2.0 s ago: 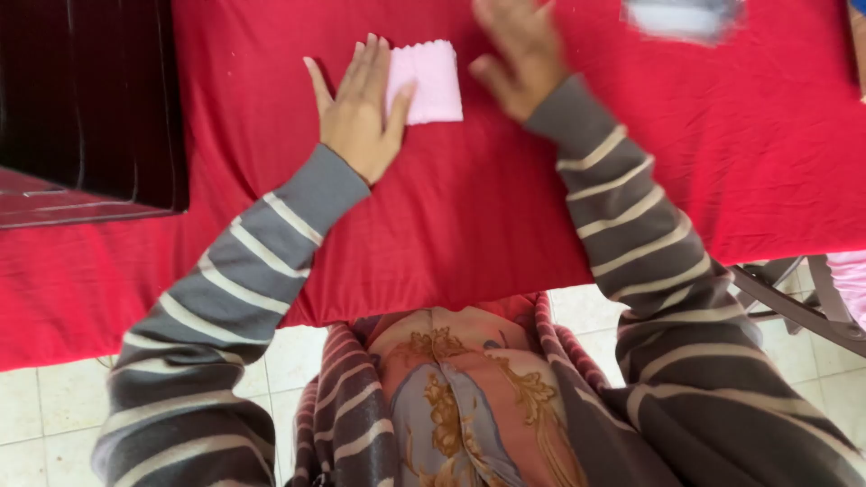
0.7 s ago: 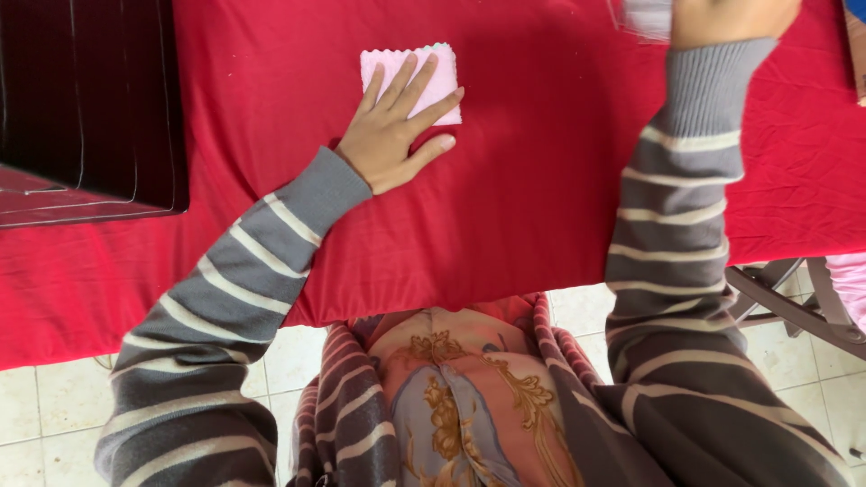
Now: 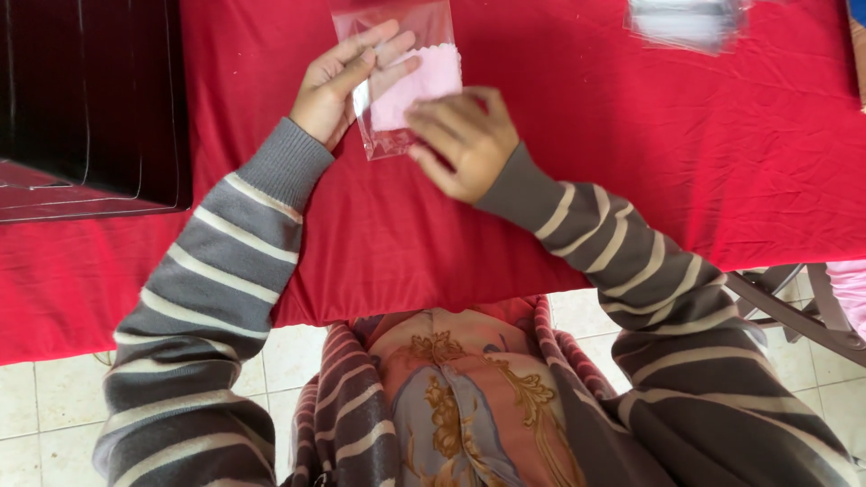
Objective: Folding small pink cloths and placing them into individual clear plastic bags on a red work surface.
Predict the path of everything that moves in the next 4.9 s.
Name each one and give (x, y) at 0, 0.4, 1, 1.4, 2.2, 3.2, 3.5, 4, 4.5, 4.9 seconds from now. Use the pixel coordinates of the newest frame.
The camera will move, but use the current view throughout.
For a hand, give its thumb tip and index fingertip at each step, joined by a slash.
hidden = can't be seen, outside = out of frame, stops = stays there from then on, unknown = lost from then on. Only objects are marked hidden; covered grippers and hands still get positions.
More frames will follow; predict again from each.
clear plastic bag: (398, 78) (405, 77) (413, 73) (405, 76) (471, 119) (441, 97) (432, 88) (404, 68) (408, 65) (400, 75)
left hand: (375, 56)/(393, 27) (382, 59)/(401, 23) (382, 48)/(401, 40) (363, 35)/(380, 19) (405, 87)/(413, 45) (355, 53)/(443, 85) (410, 92)/(436, 88) (380, 57)/(416, 44) (388, 53)/(410, 50) (396, 63)/(412, 54)
right hand: (410, 142)/(409, 119) (457, 72)/(469, 22) (448, 89)/(460, 86) (446, 97)/(448, 86) (475, 72)/(469, 31) (468, 99)/(460, 90) (468, 88)/(456, 54) (442, 117)/(446, 101) (402, 143)/(395, 141) (408, 163)/(418, 138)

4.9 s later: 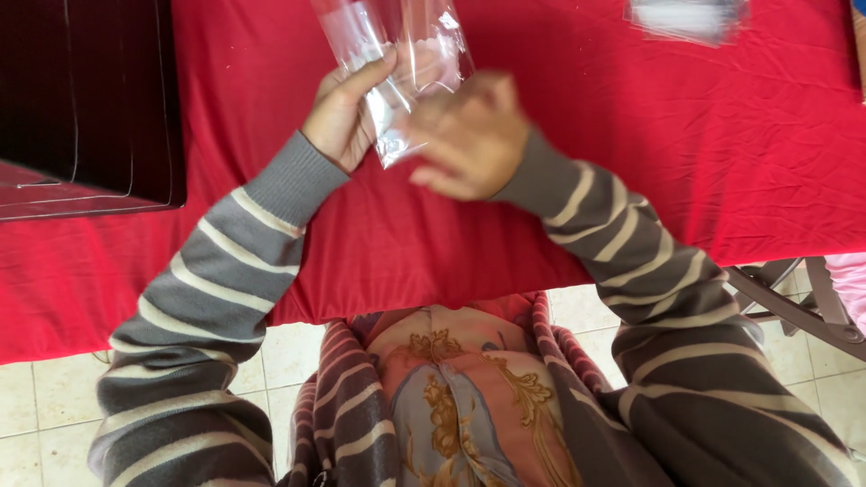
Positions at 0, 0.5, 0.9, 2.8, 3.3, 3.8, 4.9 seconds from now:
folded pink cloth with green inner layer: (417, 74) (417, 74) (441, 90) hidden hidden hidden (450, 69)
clear plastic bag: (401, 70) (406, 78) (419, 81) (449, 122) (453, 125) (448, 130) (440, 150)
left hand: (396, 58)/(413, 48) (404, 63)/(419, 53) (401, 59)/(426, 63) (435, 113)/(459, 96) (422, 83)/(448, 74) (419, 80)/(446, 75) (413, 85)/(430, 97)
right hand: (409, 160)/(419, 135) (444, 61)/(446, 23) (444, 100)/(446, 59) unknown

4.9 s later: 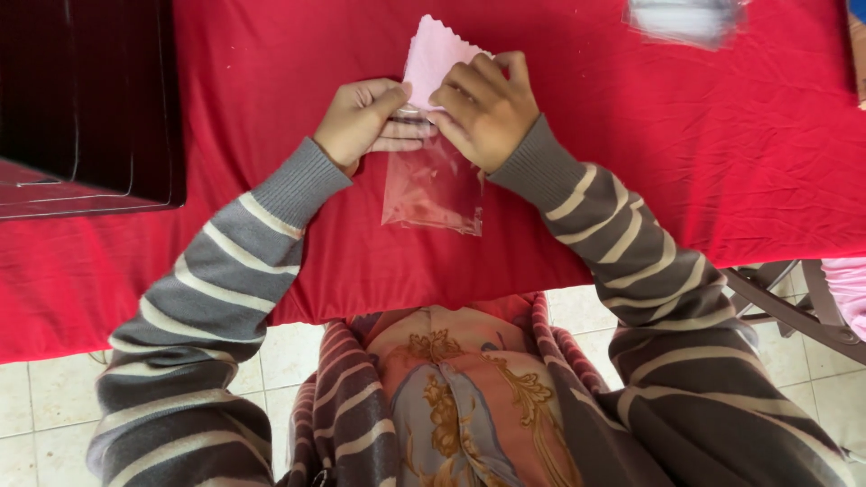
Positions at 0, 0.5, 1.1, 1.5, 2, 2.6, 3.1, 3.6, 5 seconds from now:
folded pink cloth with green inner layer: (449, 70) (454, 78) (452, 87) (451, 92) (479, 108) (474, 115) (460, 121) (457, 117) (453, 119)
clear plastic bag: (438, 152) (441, 156) (452, 156) (440, 162) (438, 171) (433, 174) (421, 179) (427, 170) (429, 165)
left hand: (412, 86)/(429, 98) (412, 95)/(423, 98) (412, 97)/(417, 107) (420, 97)/(420, 103) (434, 126)/(443, 91) (435, 137)/(444, 77) (435, 148)/(456, 143) (436, 140)/(462, 123) (445, 140)/(466, 122)
right hand: (430, 102)/(446, 104) (436, 114)/(445, 118) (438, 118)/(441, 120) (448, 83)/(453, 54) (471, 84)/(481, 68) (460, 100)/(472, 79) (460, 112)/(449, 62) (458, 105)/(456, 56) (439, 117)/(470, 83)

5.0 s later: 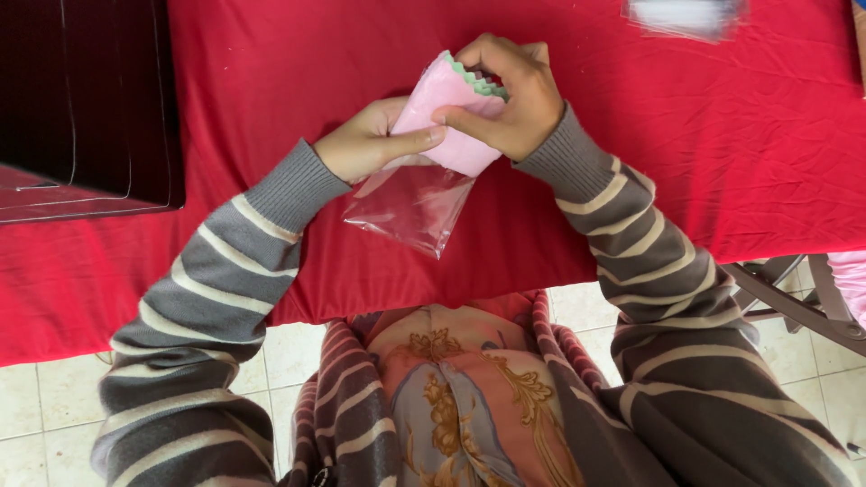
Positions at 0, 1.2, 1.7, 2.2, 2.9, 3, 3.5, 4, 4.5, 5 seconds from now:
folded pink cloth with green inner layer: (448, 116) (438, 122) (442, 117) (437, 127) (434, 136) (430, 143) (432, 149) (433, 159) (410, 116) (408, 117)
clear plastic bag: (425, 162) (422, 151) (427, 147) (427, 145) (427, 148) (429, 147) (429, 152) (429, 156) (407, 106) (407, 108)
left hand: (440, 137)/(461, 118) (432, 139)/(448, 104) (433, 140)/(452, 105) (435, 143)/(454, 96) (436, 145)/(449, 108) (437, 145)/(453, 99) (442, 140)/(457, 111) (442, 146)/(463, 99) (409, 81)/(429, 30) (406, 79)/(428, 33)
right hand: (433, 115)/(464, 80) (441, 124)/(445, 81) (445, 97)/(456, 78) (431, 116)/(442, 102) (432, 104)/(440, 99) (427, 114)/(434, 110) (431, 114)/(438, 106) (431, 118)/(436, 113) (459, 81)/(451, 65) (456, 81)/(456, 61)

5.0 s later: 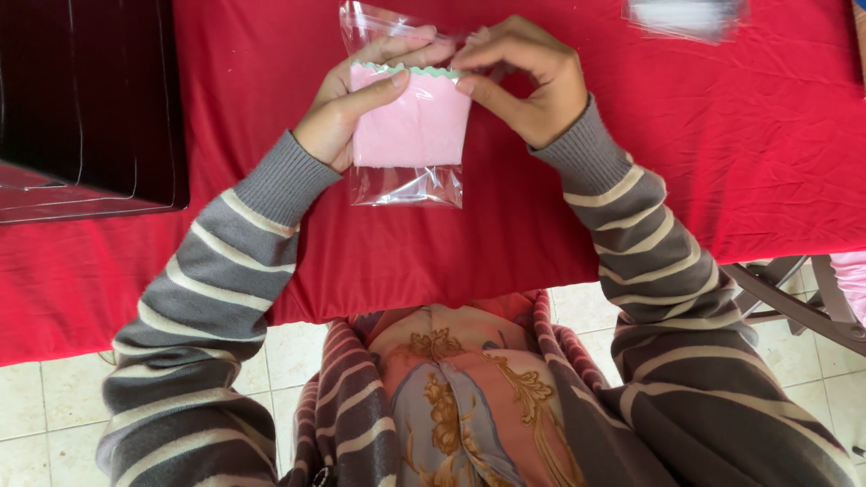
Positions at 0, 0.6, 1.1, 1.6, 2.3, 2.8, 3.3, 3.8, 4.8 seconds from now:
folded pink cloth with green inner layer: (410, 116) (380, 62) (380, 62) (431, 92) (433, 91) (434, 95) (415, 63) (379, 37) (433, 102)
clear plastic bag: (409, 108) (381, 72) (383, 73) (429, 85) (434, 83) (435, 84) (415, 68) (386, 53) (435, 89)
left hand: (408, 79)/(430, 34) (346, 20)/(364, 4) (343, 23)/outside (387, 55)/(395, 24) (389, 51)/(384, 51) (385, 51)/(384, 52) (347, 22)/(348, 24) (301, 2)/outside (390, 54)/(367, 67)
right hand: (458, 81)/(458, 62) (443, 139)/(435, 127) (454, 104)/(443, 86) (472, 60)/(479, 48) (479, 54)/(495, 51) (483, 52)/(491, 46) (468, 82)/(465, 45) (476, 66)/(472, 62) (481, 47)/(493, 54)

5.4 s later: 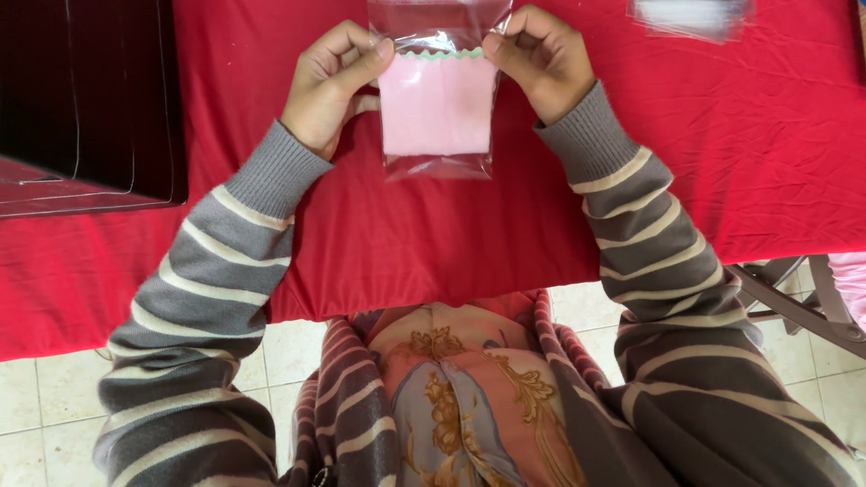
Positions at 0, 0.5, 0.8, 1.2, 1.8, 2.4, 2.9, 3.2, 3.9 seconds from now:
folded pink cloth with green inner layer: (437, 103) (427, 83) (409, 54) (409, 58) (425, 85) (434, 99) (433, 103) (434, 86) (432, 95)
clear plastic bag: (438, 88) (427, 76) (409, 57) (410, 59) (424, 77) (434, 78) stops
left hand: (392, 48)/(377, 63) (375, 35)/(364, 44) (346, 11)/(337, 24) (349, 13)/(348, 18) (374, 35)/(371, 42) (389, 48)/(387, 57) (385, 41)/(385, 46) (388, 45)/(390, 47) (390, 51)/(387, 54)
right hand: (487, 43)/(498, 48) (487, 43)/(476, 29) (476, 66)/(470, 60) (473, 67)/(473, 70) (484, 39)/(469, 18) (474, 56)/(487, 50) (476, 55)/(485, 48) (492, 34)/(485, 21) (479, 46)/(485, 50)

